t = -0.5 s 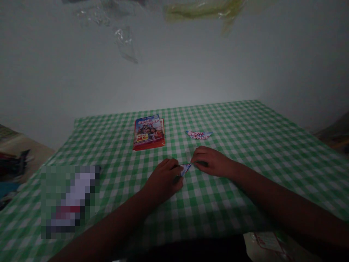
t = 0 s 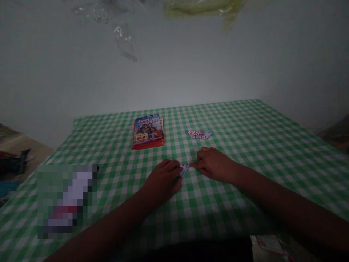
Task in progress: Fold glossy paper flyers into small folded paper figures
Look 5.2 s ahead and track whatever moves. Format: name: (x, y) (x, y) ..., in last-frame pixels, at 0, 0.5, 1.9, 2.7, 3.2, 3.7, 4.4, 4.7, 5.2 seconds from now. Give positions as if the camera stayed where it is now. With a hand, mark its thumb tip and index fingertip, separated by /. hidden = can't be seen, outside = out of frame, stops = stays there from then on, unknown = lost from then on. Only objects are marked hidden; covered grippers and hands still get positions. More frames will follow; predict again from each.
red multicolored folded paper flyer: (184, 170) (186, 173) (183, 174) (183, 169) (181, 167) (182, 167) (178, 169) stops
left hand: (181, 179)/(186, 171) (179, 181)/(187, 176) (179, 183)/(184, 179) (181, 178)/(185, 174) (180, 175)/(184, 169) (181, 176)/(185, 169) (179, 185)/(183, 170) (175, 191)/(179, 176) (168, 204)/(171, 191)
right hand: (198, 167)/(189, 166) (190, 172)/(187, 172) (190, 173)/(186, 170) (188, 167)/(187, 168) (193, 172)/(185, 165) (193, 171)/(186, 164) (193, 172)/(183, 164) stops

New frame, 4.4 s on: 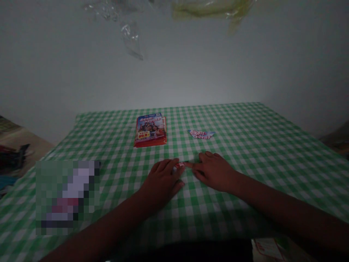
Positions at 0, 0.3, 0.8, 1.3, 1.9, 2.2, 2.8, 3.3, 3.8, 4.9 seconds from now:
red multicolored folded paper flyer: (179, 167) (178, 168) (177, 168) (181, 163) (191, 161) (189, 163) (187, 167) stops
left hand: (180, 183)/(184, 168) (176, 190)/(180, 174) (169, 202)/(172, 189) (182, 167)/(184, 163) (192, 169)/(196, 154) (190, 169)/(193, 155) (184, 167)/(190, 160) (183, 167)/(188, 162) (182, 172)/(191, 169) (184, 178)/(187, 173)
right hand: (194, 171)/(185, 163) (192, 171)/(184, 162) (193, 171)/(184, 161) (193, 168)/(187, 163) (192, 161)/(193, 162) (192, 164)/(194, 164) (196, 162)/(190, 162) (194, 165)/(191, 165) (198, 167)/(188, 170) (203, 181)/(187, 171)

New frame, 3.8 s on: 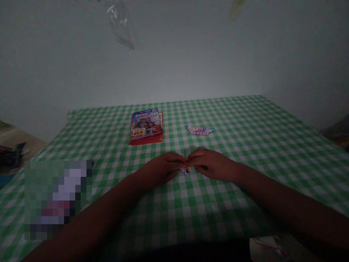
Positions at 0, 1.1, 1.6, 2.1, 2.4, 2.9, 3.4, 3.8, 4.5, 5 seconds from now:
red multicolored folded paper flyer: (187, 167) (186, 165) (184, 165) (190, 173) (190, 175) (183, 149) (188, 154) stops
left hand: (180, 171)/(189, 168) (181, 177)/(184, 172) (184, 174)/(183, 163) (190, 174)/(188, 174) (188, 169)/(186, 174) (164, 144)/(166, 146) (177, 156)/(180, 155) (182, 159)/(178, 159) (183, 169)/(187, 159) (190, 197)/(187, 166)
right hand: (196, 166)/(185, 169) (201, 180)/(184, 170) (194, 173)/(185, 171) (190, 170)/(188, 173) (190, 169)/(190, 173) (198, 146)/(197, 148) (198, 147)/(198, 149) (190, 162)/(194, 149) (194, 158)/(187, 149) (195, 173)/(186, 162)

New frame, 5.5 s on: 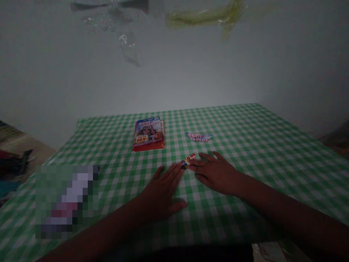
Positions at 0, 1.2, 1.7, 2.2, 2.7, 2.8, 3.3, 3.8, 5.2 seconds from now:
red multicolored folded paper flyer: (186, 162) (184, 172) (196, 149) (211, 138) (201, 145) (197, 151) (192, 156) (194, 158) (196, 158)
pale blue paper boat with red lettering: (199, 138) (199, 138) (199, 138) (196, 136) (190, 164) (190, 168) (186, 165) stops
left hand: (183, 205)/(185, 172) (176, 180)/(180, 170) (181, 145)/(180, 137) (194, 138)/(194, 138) (187, 167)/(186, 156) (186, 170)/(184, 159) (184, 167)/(183, 159) (184, 168)/(182, 160) (180, 162)/(179, 152)
right hand: (197, 176)/(186, 166) (188, 177)/(188, 170) (196, 156)/(205, 154) (208, 139)/(207, 137) (201, 147)/(198, 146) (198, 152)/(194, 151) (193, 164)/(193, 159) (194, 164)/(193, 161) (197, 164)/(194, 161)

